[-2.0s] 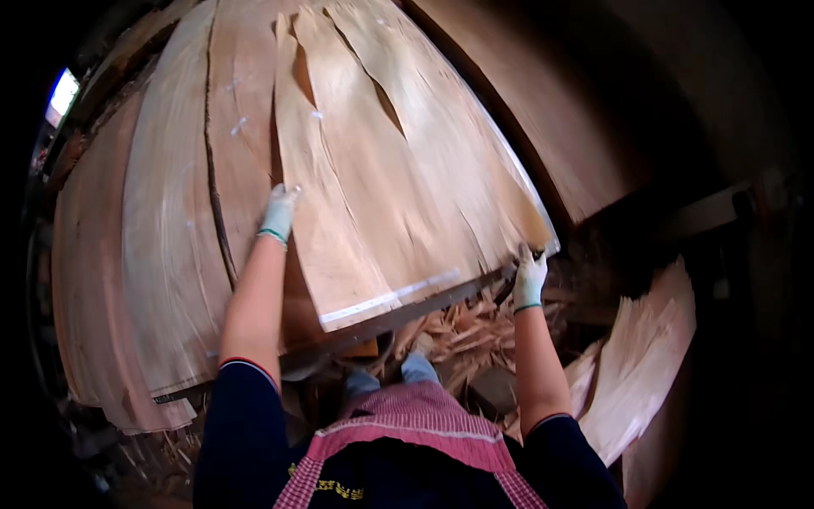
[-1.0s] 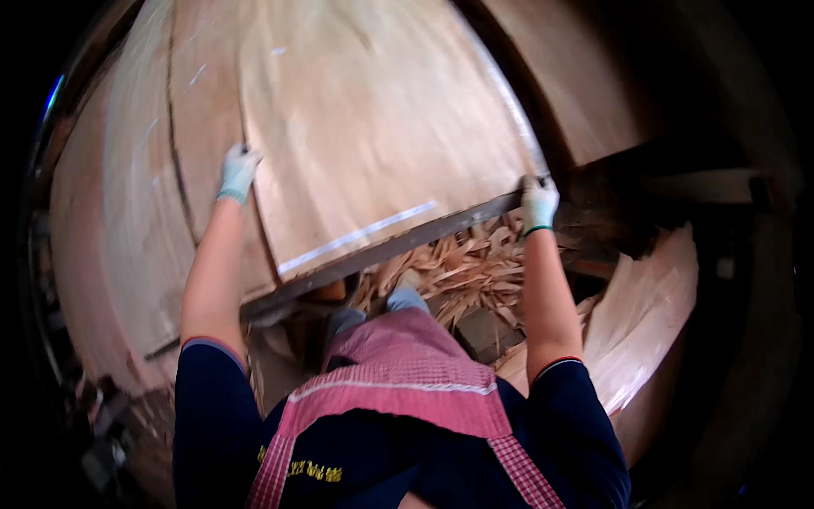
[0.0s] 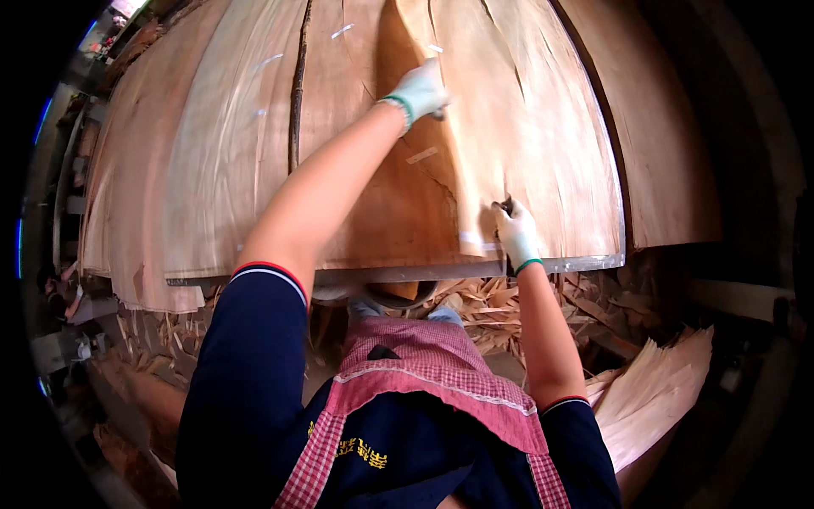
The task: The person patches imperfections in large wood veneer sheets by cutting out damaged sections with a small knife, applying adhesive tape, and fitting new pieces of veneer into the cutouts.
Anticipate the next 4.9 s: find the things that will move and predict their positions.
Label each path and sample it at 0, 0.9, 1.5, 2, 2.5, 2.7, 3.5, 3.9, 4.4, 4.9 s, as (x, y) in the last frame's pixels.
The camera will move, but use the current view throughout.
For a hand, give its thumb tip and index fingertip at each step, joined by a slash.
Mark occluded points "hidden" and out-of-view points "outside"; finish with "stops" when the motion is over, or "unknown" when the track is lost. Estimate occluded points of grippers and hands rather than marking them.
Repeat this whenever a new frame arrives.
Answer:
pale veneer patch sheet: (521, 134) (489, 134) stops
small dark knife: (507, 209) (503, 210) (439, 111) (412, 264) (551, 151) (474, 62) (581, 181) (555, 92) (572, 103) (587, 160)
left hand: (454, 98)/(446, 69) (449, 71)/(452, 54) (441, 59)/(455, 48) (471, 124)/(480, 106) (477, 89)/(478, 75) (475, 86)/(472, 70) (518, 100)/(533, 89) (539, 91)/(546, 81) (555, 110)/(548, 67) (549, 105)/(548, 83)
right hand: (500, 204)/(501, 208) (488, 209)/(498, 207) (437, 112)/(444, 120) (408, 272)/(420, 272) (547, 156)/(548, 157) (484, 70)/(488, 74) (574, 189)/(583, 187) (550, 97)/(552, 106) (572, 108)/(575, 114) (589, 168)/(593, 167)

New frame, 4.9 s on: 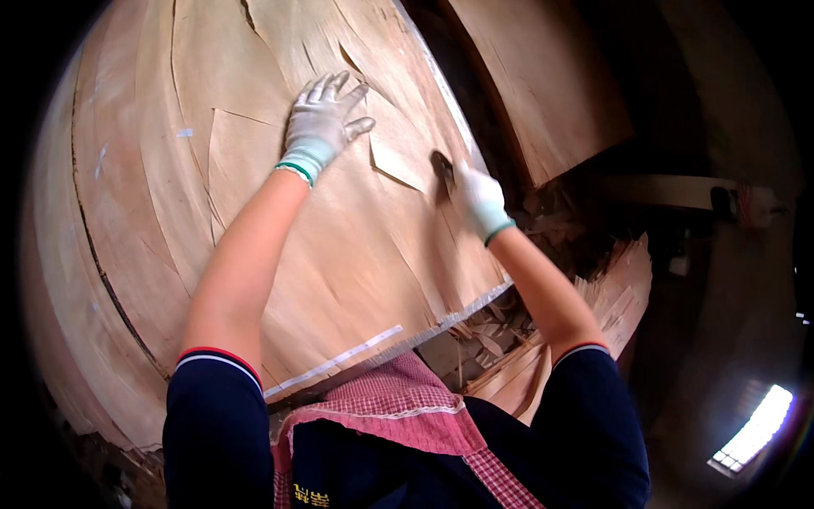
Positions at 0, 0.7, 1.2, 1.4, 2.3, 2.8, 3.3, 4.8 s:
split veneer offcut: hidden hidden (82, 111) (149, 41) (92, 125) hidden hidden (556, 443)
small dark knife: (444, 167) (452, 88) outside hidden (298, 61) (132, 29) (133, 193) hidden
left hand: (367, 119)/(361, 83) (301, 85)/(300, 68) (243, 200)/(237, 188) (245, 197)/(239, 185) (252, 195)/(246, 181) (212, 233)/(173, 208) (128, 279)/(114, 258) (358, 452)/(351, 429)
right hand: (449, 179)/(454, 173) (434, 105)/(451, 101) (358, 16)/(366, 16) unknown

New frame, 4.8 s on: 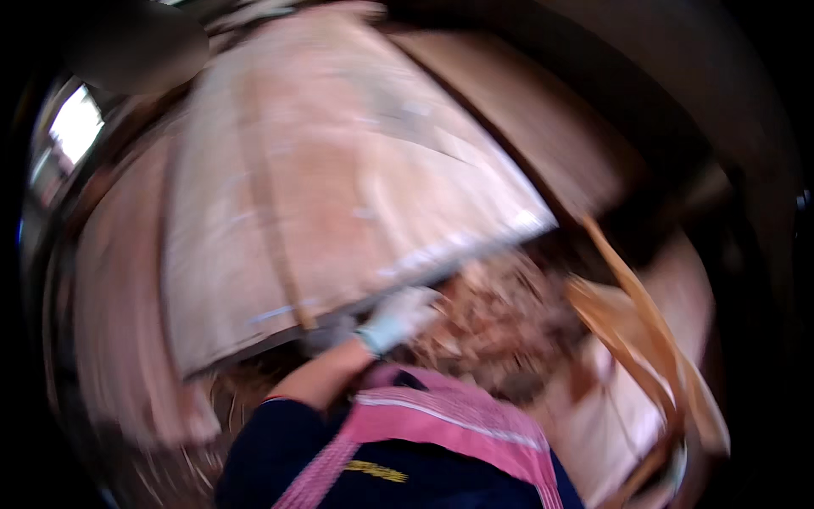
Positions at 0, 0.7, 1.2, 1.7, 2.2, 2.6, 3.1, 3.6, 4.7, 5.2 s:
split veneer offcut: (642, 350) (608, 394) (583, 361) (571, 366) stops
small dark knife: hidden (687, 481) (614, 384) (460, 323) (423, 352) (544, 299) (501, 329) (454, 358) (459, 301) (407, 304)
white tape strip: hidden hidden hidden hidden (369, 342) (491, 320) (459, 358) (438, 360) (410, 308) (366, 321)
left hand: (437, 313)/(434, 298) (450, 342)/(452, 328) (422, 367)/(419, 359) (327, 338)/(326, 344) (401, 374)/(391, 353) (434, 362)/(428, 360) (420, 373)/(412, 373) (432, 369)/(426, 365) (384, 314)/(377, 316) (320, 354)/(316, 358)
right hand: (655, 418)/(654, 408) (686, 476)/(686, 482) (612, 382)/(609, 380) (458, 324)/(455, 323) (415, 360)/(416, 358) (541, 309)/(538, 296) (497, 354)/(489, 342) (454, 365)/(446, 359) (455, 296)/(457, 293) (404, 306)/(404, 299)

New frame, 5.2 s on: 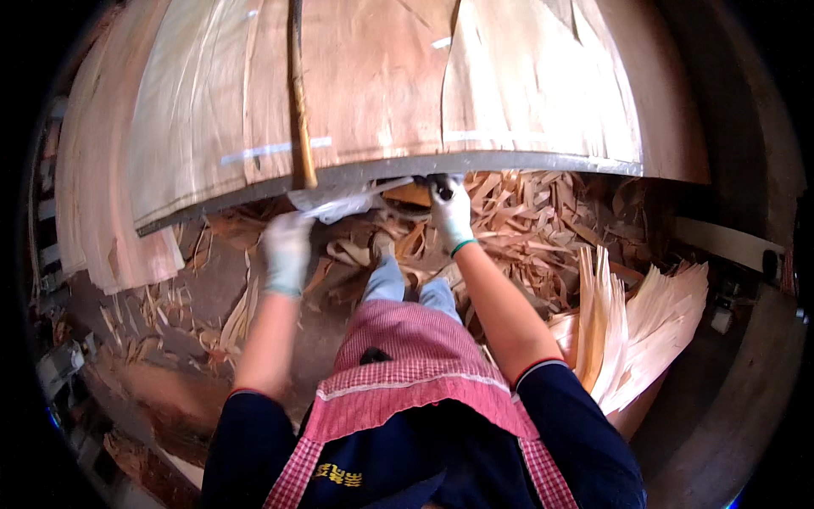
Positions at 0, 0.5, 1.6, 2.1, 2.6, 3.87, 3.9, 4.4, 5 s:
small dark knife: (438, 186) hidden (674, 141) (627, 42) (560, 11) outside outside (554, 28) (601, 75)
white tape strip: (375, 191) (137, 380) (672, 136) (631, 80) (555, 15) (586, 12) (587, 13) (601, 30) (559, 34)
left hand: (301, 222)/(296, 224) (181, 348)/(179, 345) (674, 125)/(671, 113) (561, 19)/(552, 2) (557, 16)/(548, 4) outside outside (560, 51)/(548, 31) (605, 88)/(593, 68)
right hand: (433, 187)/(435, 176) (375, 237)/(370, 224) (672, 147)/(671, 138) (627, 47)/(624, 43) (567, 13)/(563, 9) outside outside (558, 33)/(555, 32) (608, 74)/(603, 72)

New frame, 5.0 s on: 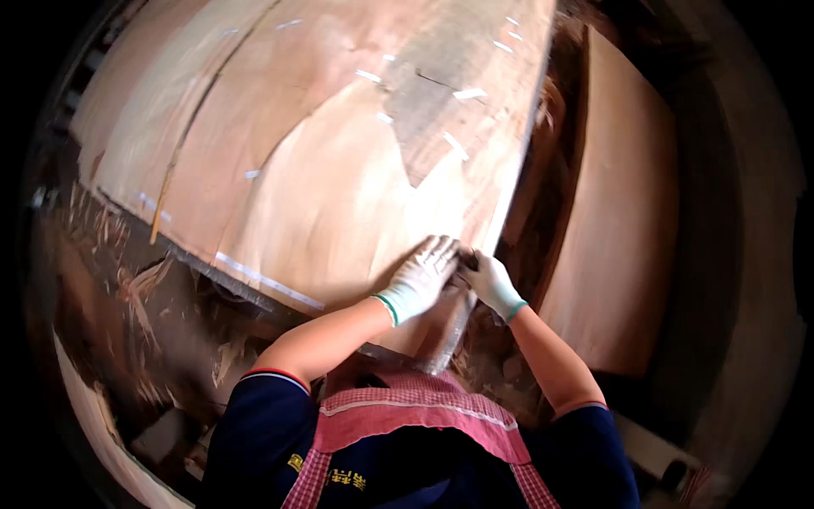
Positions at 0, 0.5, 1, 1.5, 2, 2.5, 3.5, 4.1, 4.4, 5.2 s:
small dark knife: (468, 260) (373, 188) (322, 128) (327, 166) (262, 204) (472, 344) (498, 291) (466, 225) (463, 264) (453, 361)
white tape strip: (419, 197) (351, 194) (373, 178) (396, 213) (254, 211) (352, 315) (518, 330) (473, 283) (491, 290) hidden
left hand: (453, 278)/(460, 249) (277, 198)/(252, 177) (277, 174)/(283, 156) (274, 202)/(260, 181) (245, 261)/(236, 240) (273, 289)/(273, 286) (452, 346)/(440, 321) (454, 257)/(462, 230) (457, 256)/(460, 235) (221, 280)/(224, 264)
right hand: (477, 261)/(477, 257) (364, 196)/(370, 196) (312, 138)/(323, 138) (317, 172)/(318, 172) (261, 216)/(264, 207) (447, 347)/(451, 342) (488, 303)/(490, 293) (464, 231)/(468, 227) (490, 297)/(490, 297) (441, 356)/(443, 361)

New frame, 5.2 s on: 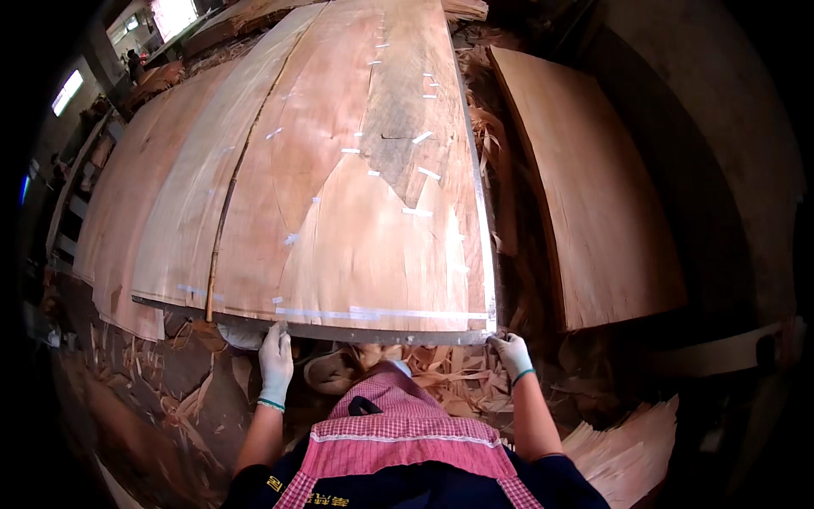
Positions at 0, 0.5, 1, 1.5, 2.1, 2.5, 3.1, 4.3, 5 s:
small dark knife: (501, 336) (450, 363) (399, 385) (291, 335) (191, 275) (194, 269) (311, 257) (443, 259) (690, 255)
long bamboo stick: (238, 165) (238, 165) (173, 211) (206, 201) (206, 201) (206, 201) (210, 323) (430, 348) hidden
large taped veneer sheet: (312, 153) (312, 153) (312, 153) (312, 153) (268, 172) (207, 178) (285, 156) (369, 176) (580, 163)
left hand: (284, 333)/(282, 322) (220, 272)/(205, 258) (192, 287)/(192, 276) (145, 293)/(133, 297) (147, 286)/(137, 287) (147, 256)/(145, 252) (203, 331)/(208, 338) (374, 362)/(386, 336) (436, 308)/(438, 298)
right hand: (489, 336)/(493, 341) (510, 334)/(521, 339) (390, 374)/(394, 374) (283, 338)/(287, 340) (182, 280)/(190, 282) (181, 268)/(192, 273) (298, 247)/(297, 250) (417, 248)/(424, 239) (681, 251)/(677, 257)

